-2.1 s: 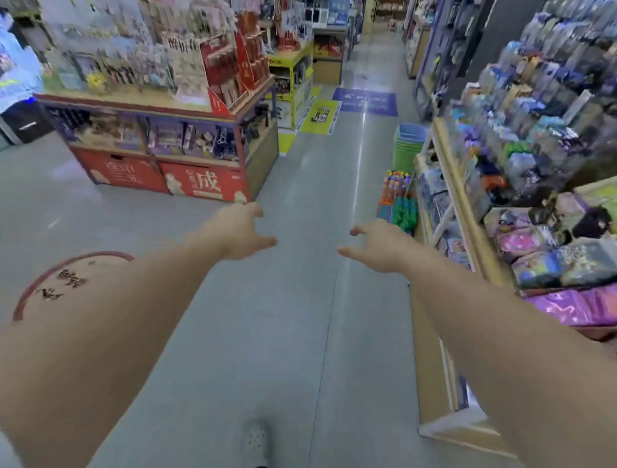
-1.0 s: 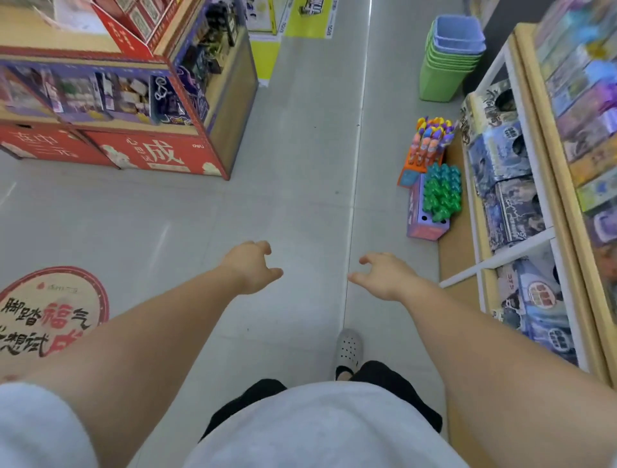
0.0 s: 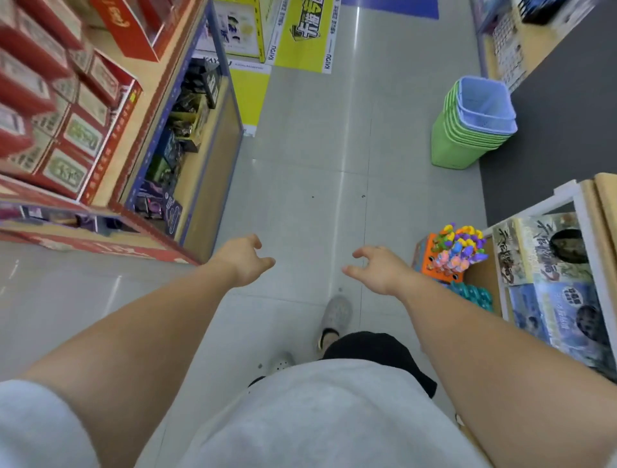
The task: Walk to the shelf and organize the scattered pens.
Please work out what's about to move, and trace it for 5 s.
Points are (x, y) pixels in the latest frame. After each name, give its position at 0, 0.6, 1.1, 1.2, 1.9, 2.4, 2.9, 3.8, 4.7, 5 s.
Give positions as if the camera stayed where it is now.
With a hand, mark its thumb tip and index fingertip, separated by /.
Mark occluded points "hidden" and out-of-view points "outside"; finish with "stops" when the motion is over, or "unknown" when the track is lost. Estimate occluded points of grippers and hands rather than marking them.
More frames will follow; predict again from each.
left hand: (273, 258)/(256, 246) (294, 90)/(278, 90) (282, 0)/(270, 8) outside outside outside outside outside outside outside
right hand: (343, 267)/(355, 256) (349, 90)/(355, 95) (326, 4)/(335, 15) outside outside outside outside outside stops

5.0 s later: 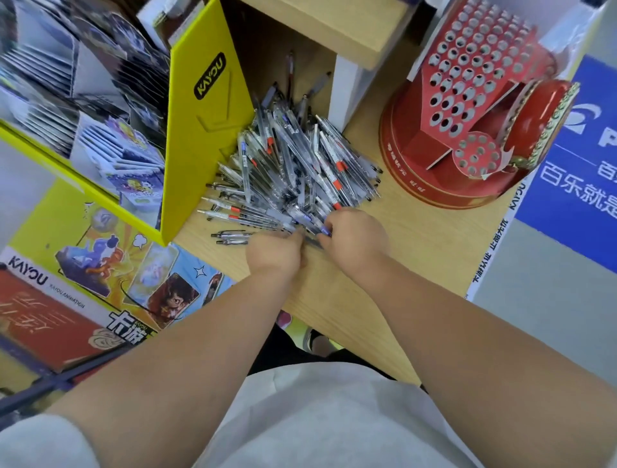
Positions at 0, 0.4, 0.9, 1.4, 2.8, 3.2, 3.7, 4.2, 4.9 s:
bunch of clear pens with blue labels: (313, 224) (328, 238) (423, 252) (432, 229) (441, 216) stops
clear pen with blue label: hidden (302, 232) (332, 256) (413, 245) (437, 225) (437, 225) hidden hidden hidden
clear pen with blue label: hidden hidden hidden hidden (339, 240) (401, 246) (440, 226) (451, 228) hidden
clear pen with blue label: hidden hidden hidden hidden (314, 229) (330, 238) (406, 249) (438, 240) (435, 229)
left hand: (302, 232)/(305, 247) (310, 237)/(307, 244) (332, 250)/(331, 252) (402, 239)/(399, 239) (319, 229)/(315, 248) (323, 238)/(321, 248) (394, 249)/(398, 250) (423, 245)/(423, 249) (365, 220)/(368, 222)
right hand: (320, 230)/(330, 231) (322, 245)/(338, 253) (415, 251)/(429, 261) (433, 248)/(445, 233) (343, 253)/(349, 255) (401, 257)/(404, 254) (446, 233)/(454, 232) (427, 263)/(431, 260) (447, 239)/(443, 235)

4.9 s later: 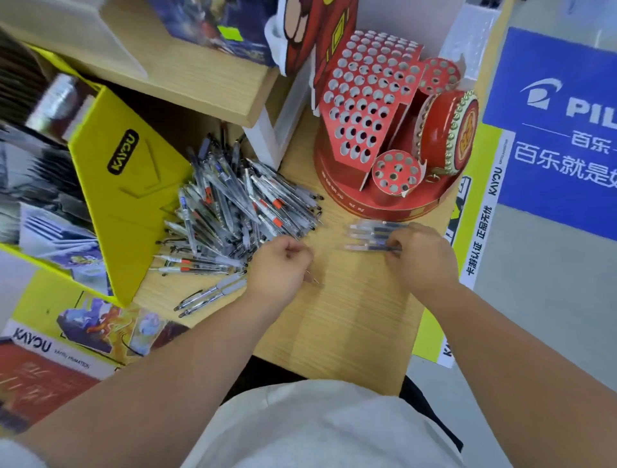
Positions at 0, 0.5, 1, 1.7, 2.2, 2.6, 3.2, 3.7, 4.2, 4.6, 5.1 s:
bunch of clear pens with blue labels: (374, 231) (374, 231) (374, 231) (374, 231) (374, 231) (374, 231) (374, 231) (374, 231) (387, 240) stops
clear pen with blue label: (376, 248) (397, 247) hidden hidden hidden hidden hidden hidden hidden hidden hidden
clear pen with blue label: hidden hidden (186, 216) (184, 228) (179, 225) (212, 215) (355, 268) (379, 255) (385, 251) (381, 248) hidden
clear pen with blue label: hidden hidden hidden hidden hidden (272, 227) (383, 233) (389, 243) hidden hidden hidden
left hand: (307, 251)/(310, 253) (197, 221)/(192, 218) (190, 225)/(185, 223) (190, 248)/(188, 237) (182, 243)/(186, 233) (213, 239)/(212, 231) (323, 273)/(332, 267) (361, 253)/(366, 248) (347, 258)/(349, 248) (342, 250)/(344, 240) (209, 203)/(205, 205)
right hand: (396, 253)/(392, 249) (334, 248)/(332, 246) (229, 197)/(239, 196) (236, 203)/(248, 212) (256, 204)/(257, 208) (282, 240)/(286, 237) (402, 239)/(398, 233) (400, 268)/(405, 253) (406, 259)/(414, 251) (400, 252)/(411, 250) (267, 220)/(273, 216)

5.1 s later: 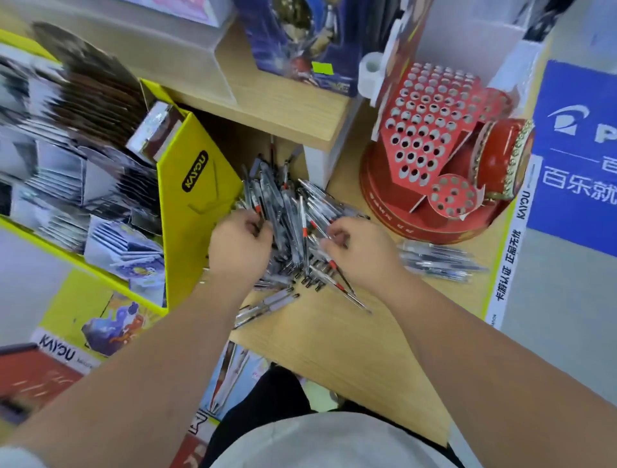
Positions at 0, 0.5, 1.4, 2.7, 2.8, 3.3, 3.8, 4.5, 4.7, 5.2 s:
handful of clear pens: hidden hidden (305, 214) (300, 215) (302, 233) (268, 264) (235, 288) (218, 283) (220, 282) (274, 265)
left hand: (265, 220)/(260, 222) (273, 224)/(263, 217) (261, 252)/(247, 218) (252, 217)/(258, 227) (260, 217)/(265, 228) (264, 250)/(279, 254) (232, 259)/(245, 260) (220, 262)/(226, 268) (222, 260)/(225, 264) (284, 247)/(286, 248)
right hand: (322, 238)/(325, 235) (291, 224)/(298, 229) (317, 231)/(313, 231) (291, 233)/(309, 251) (288, 254)/(299, 267) (276, 268)/(281, 277) (233, 259)/(246, 258) (257, 200)/(262, 204) (255, 203)/(269, 209) (307, 278)/(307, 286)

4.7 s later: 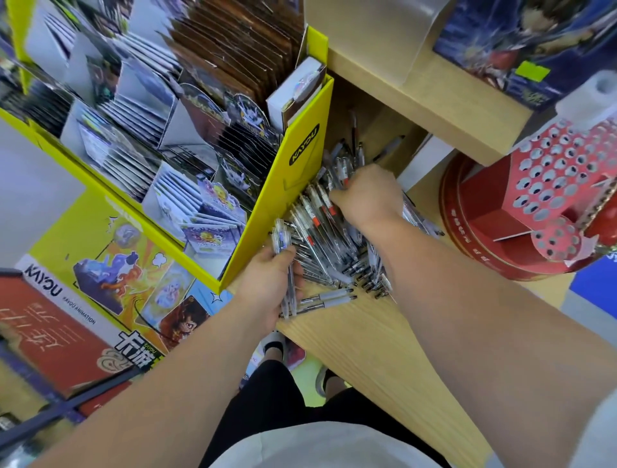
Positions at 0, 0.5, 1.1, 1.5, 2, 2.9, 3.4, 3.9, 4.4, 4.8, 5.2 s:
bunch of clear pens with blue labels: (505, 295) (505, 295) (505, 295) (505, 295) (520, 303) (511, 298) (519, 296) (507, 296) stops
handful of clear pens: (285, 267) (358, 266) (451, 293) (484, 289) (521, 300) hidden hidden hidden hidden hidden hidden
pen with red band: hidden hidden hidden hidden hidden hidden hidden hidden (434, 298) (424, 292) (414, 285)
left hand: (293, 246)/(294, 250) (375, 250)/(374, 251) (455, 293)/(466, 285) (470, 299)/(479, 298) (503, 286)/(521, 283) (485, 306)/(484, 293) (497, 303)/(492, 290) (464, 306)/(472, 282) (442, 310)/(438, 284) (387, 297)/(382, 272) (332, 284)/(320, 262)
right hand: (335, 192)/(355, 204) (391, 288)/(395, 298) (539, 307)/(537, 302) (537, 295)/(540, 285) (538, 315)/(564, 299) (542, 312)/(544, 291) (519, 311)/(527, 314) (514, 319)/(517, 316) (515, 329)/(517, 325) (499, 338)/(500, 335) (419, 295)/(422, 279)

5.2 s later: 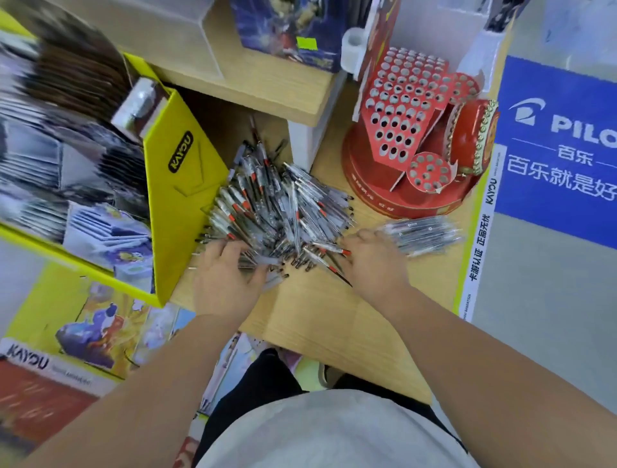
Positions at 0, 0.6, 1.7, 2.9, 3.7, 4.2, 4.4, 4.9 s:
pen with red band: (335, 249) (336, 255) (389, 309) (397, 288) (379, 309) (359, 303) stops
pen with red band: (330, 267) (329, 268) (375, 300) (393, 294) (377, 316) (357, 310) stops
pen with red band: hidden hidden (297, 209) (352, 314) (372, 319) (364, 321) stops
pen with red band: hidden hidden hidden hidden hidden hidden (315, 217) (300, 212)
left hand: (259, 268)/(244, 252) (274, 256)/(264, 238) (310, 228)/(294, 237) (334, 304)/(340, 284) (360, 318)/(342, 296) (220, 275)/(218, 258) (218, 276)/(216, 259) (222, 278)/(218, 265)
right hand: (339, 256)/(341, 241) (331, 275)/(344, 262) (390, 317)/(402, 318) (393, 303)/(401, 299) (372, 323)/(377, 299) (311, 240)/(319, 230) (308, 228)/(322, 221) (331, 225)/(325, 217)

